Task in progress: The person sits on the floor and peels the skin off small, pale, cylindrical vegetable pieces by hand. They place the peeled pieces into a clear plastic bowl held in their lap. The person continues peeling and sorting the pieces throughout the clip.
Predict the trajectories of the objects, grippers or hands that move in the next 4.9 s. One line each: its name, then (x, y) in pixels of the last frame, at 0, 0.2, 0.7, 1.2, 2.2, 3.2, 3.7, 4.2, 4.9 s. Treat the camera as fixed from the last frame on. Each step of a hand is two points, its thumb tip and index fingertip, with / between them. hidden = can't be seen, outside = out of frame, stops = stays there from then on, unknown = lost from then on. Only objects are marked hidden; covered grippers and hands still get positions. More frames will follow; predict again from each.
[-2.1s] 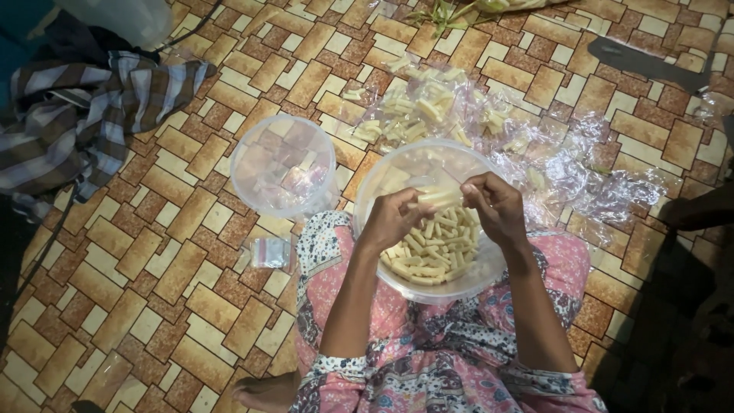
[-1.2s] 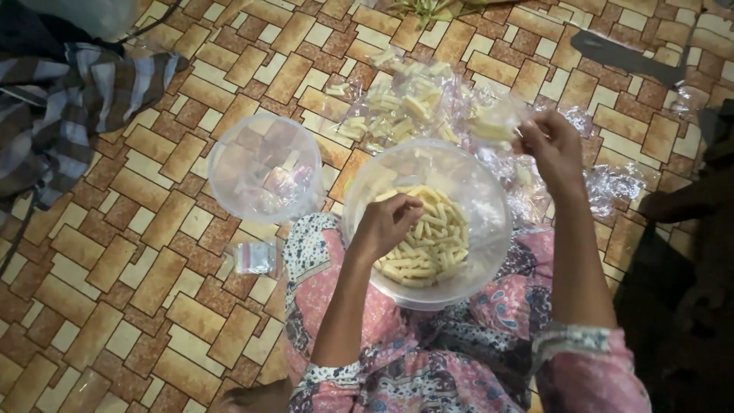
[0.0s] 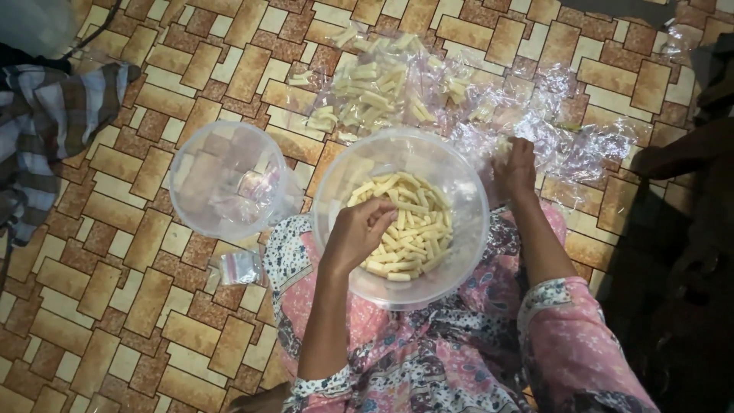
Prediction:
small clear bag of pale sticks: (500, 149) (501, 147) (483, 59) (448, 69) (448, 69) hidden hidden hidden hidden
clear zip bag with red seal line: hidden hidden hidden hidden hidden (425, 164) (384, 199) (386, 196) (379, 199)
left hand: (395, 217)/(398, 208) (394, 219)/(397, 209) (393, 222)/(396, 213) (395, 225)/(399, 215) (397, 230)/(398, 220) (388, 205)/(354, 165) (361, 190)/(358, 185) (350, 189)/(349, 184) (333, 184)/(340, 183)
right hand: (493, 162)/(508, 140) (499, 160)/(504, 152) (503, 64)/(503, 62) (476, 113)/(481, 99) (469, 114)/(483, 98) (443, 168)/(444, 150) (401, 201)/(402, 182) (417, 189)/(421, 165) (424, 183)/(420, 181)

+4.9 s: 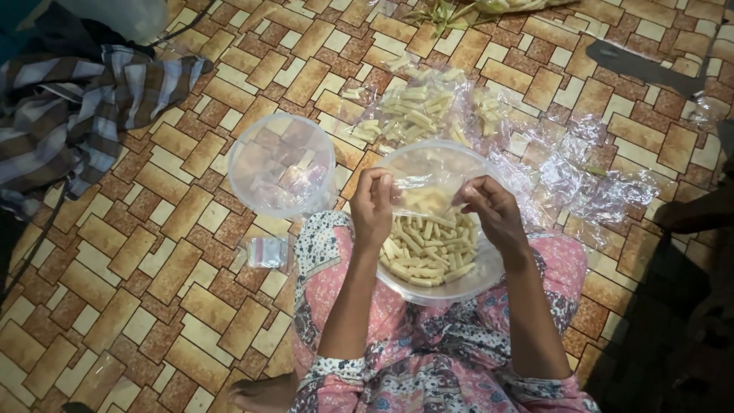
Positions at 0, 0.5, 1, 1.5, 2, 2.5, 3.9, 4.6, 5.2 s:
clear zip bag with red seal line: (422, 197) (418, 194) (428, 182) (439, 201) (433, 205) (432, 200) (430, 200) (423, 195) (427, 200)
left hand: (386, 175)/(391, 176) (370, 172)/(377, 175) (387, 177)/(381, 170) (436, 209)/(433, 202) (431, 211)/(429, 209) (430, 207)/(427, 209) (418, 194)/(412, 181) (394, 180)/(385, 173) (425, 198)/(418, 183)
right hand: (465, 190)/(461, 188) (446, 212)/(451, 191) (470, 186)/(467, 185) (443, 212)/(447, 204) (438, 216)/(443, 214) (440, 207)/(435, 205) (457, 205)/(451, 196) (453, 218)/(455, 193) (452, 208)/(452, 192)

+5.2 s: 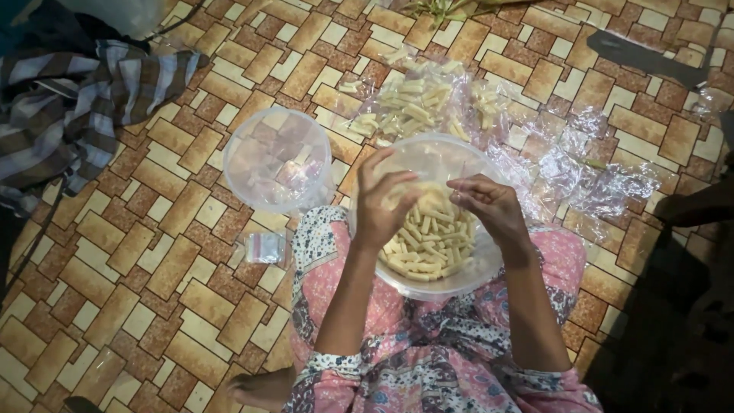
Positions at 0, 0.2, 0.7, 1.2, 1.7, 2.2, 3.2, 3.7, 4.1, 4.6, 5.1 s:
clear zip bag with red seal line: (424, 193) (431, 195) (431, 188) (427, 180) (402, 182) (402, 184) (413, 182) (426, 186) stops
handful of pale sticks: hidden hidden hidden hidden hidden hidden (468, 165) (453, 179) (447, 183) (444, 185) (443, 190)
left hand: (422, 191)/(415, 176) (435, 203)/(431, 183) (429, 202)/(426, 198) (413, 189)/(410, 191) (390, 175)/(390, 180) (391, 178)/(390, 181) (397, 180)/(397, 183) (410, 190)/(407, 191) (413, 188)/(410, 189) (421, 191)/(415, 192) (421, 199)/(417, 197)
right hand: (449, 201)/(450, 185) (444, 208)/(441, 193) (444, 214)/(434, 202) (453, 190)/(448, 184) (411, 218)/(416, 214) (407, 214)/(409, 205) (456, 165)/(460, 153) (453, 176)/(460, 164) (448, 179)/(459, 172) (442, 182)/(448, 174) (437, 190)/(437, 179)

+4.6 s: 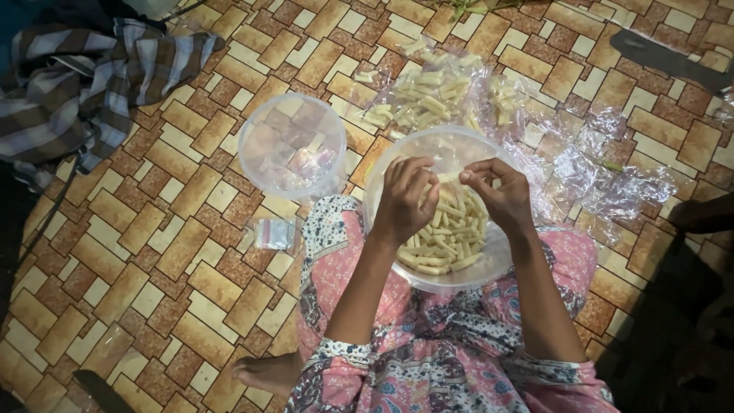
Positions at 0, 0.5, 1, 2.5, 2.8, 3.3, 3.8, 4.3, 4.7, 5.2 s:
clear zip bag with red seal line: (445, 180) (444, 183) (442, 185) (440, 190) (442, 186) (448, 190) (453, 193) (448, 190) stops
handful of pale sticks: (461, 178) (460, 182) (458, 188) (457, 193) (458, 191) (479, 183) (483, 192) (479, 167) (463, 177) (451, 186)
left hand: (437, 182)/(432, 183) (437, 190)/(433, 189) (437, 184)/(438, 176) (440, 194)/(427, 192) (448, 197)/(428, 181) (443, 201)/(435, 185) (444, 210)/(441, 191) (449, 208)/(440, 188) stops
right hand: (459, 174)/(466, 166) (454, 182)/(455, 171) (448, 194)/(450, 184) (443, 197)/(441, 186) (448, 200)/(449, 191) (470, 173)/(471, 173) (483, 180)/(486, 176) (480, 170)/(497, 161) (474, 176)/(481, 169) (465, 181)/(466, 174)

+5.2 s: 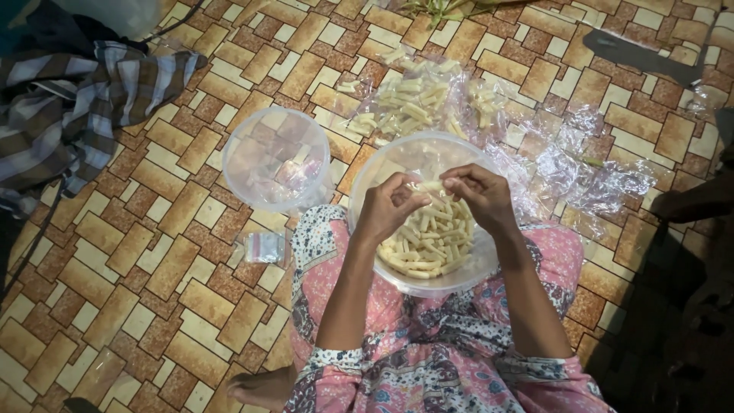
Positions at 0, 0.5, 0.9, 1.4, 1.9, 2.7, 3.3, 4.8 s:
handful of pale sticks: (432, 187) (431, 200) (431, 199) (426, 203) (424, 202) (422, 204) (428, 201) (424, 193)
left hand: (431, 203)/(422, 185) (437, 225)/(430, 210) (436, 222)/(429, 206) (437, 229)/(428, 217) (438, 215)/(429, 202) (420, 195)/(426, 199) (428, 210)/(428, 196) (423, 192)/(399, 152)
right hand: (445, 181)/(446, 175) (441, 191)/(439, 190) (439, 188)/(441, 184) (432, 196)/(433, 192) (429, 200)/(425, 186) (427, 202)/(426, 191) (441, 188)/(440, 181) (455, 174)/(464, 150)

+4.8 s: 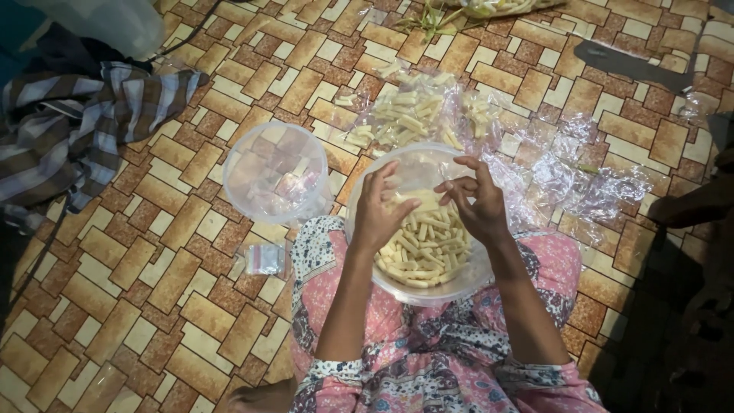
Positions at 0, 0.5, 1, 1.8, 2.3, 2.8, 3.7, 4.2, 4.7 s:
clear zip bag with red seal line: (420, 195) (419, 195) (415, 190) (419, 207) stops
left hand: (419, 201)/(395, 163) (397, 194)/(390, 172) (390, 184)/(378, 171) (416, 211)/(418, 204) (409, 199)/(405, 197) (411, 199)/(406, 195) (417, 206)/(415, 199) (414, 210)/(412, 207) (412, 202)/(405, 201)
right hand: (450, 184)/(458, 160) (451, 182)/(458, 159) (455, 180)/(462, 157) (428, 215)/(421, 184) (429, 211)/(428, 179) (432, 208)/(431, 178) (430, 206)/(427, 198) (428, 210)/(428, 205) (431, 205)/(432, 198)

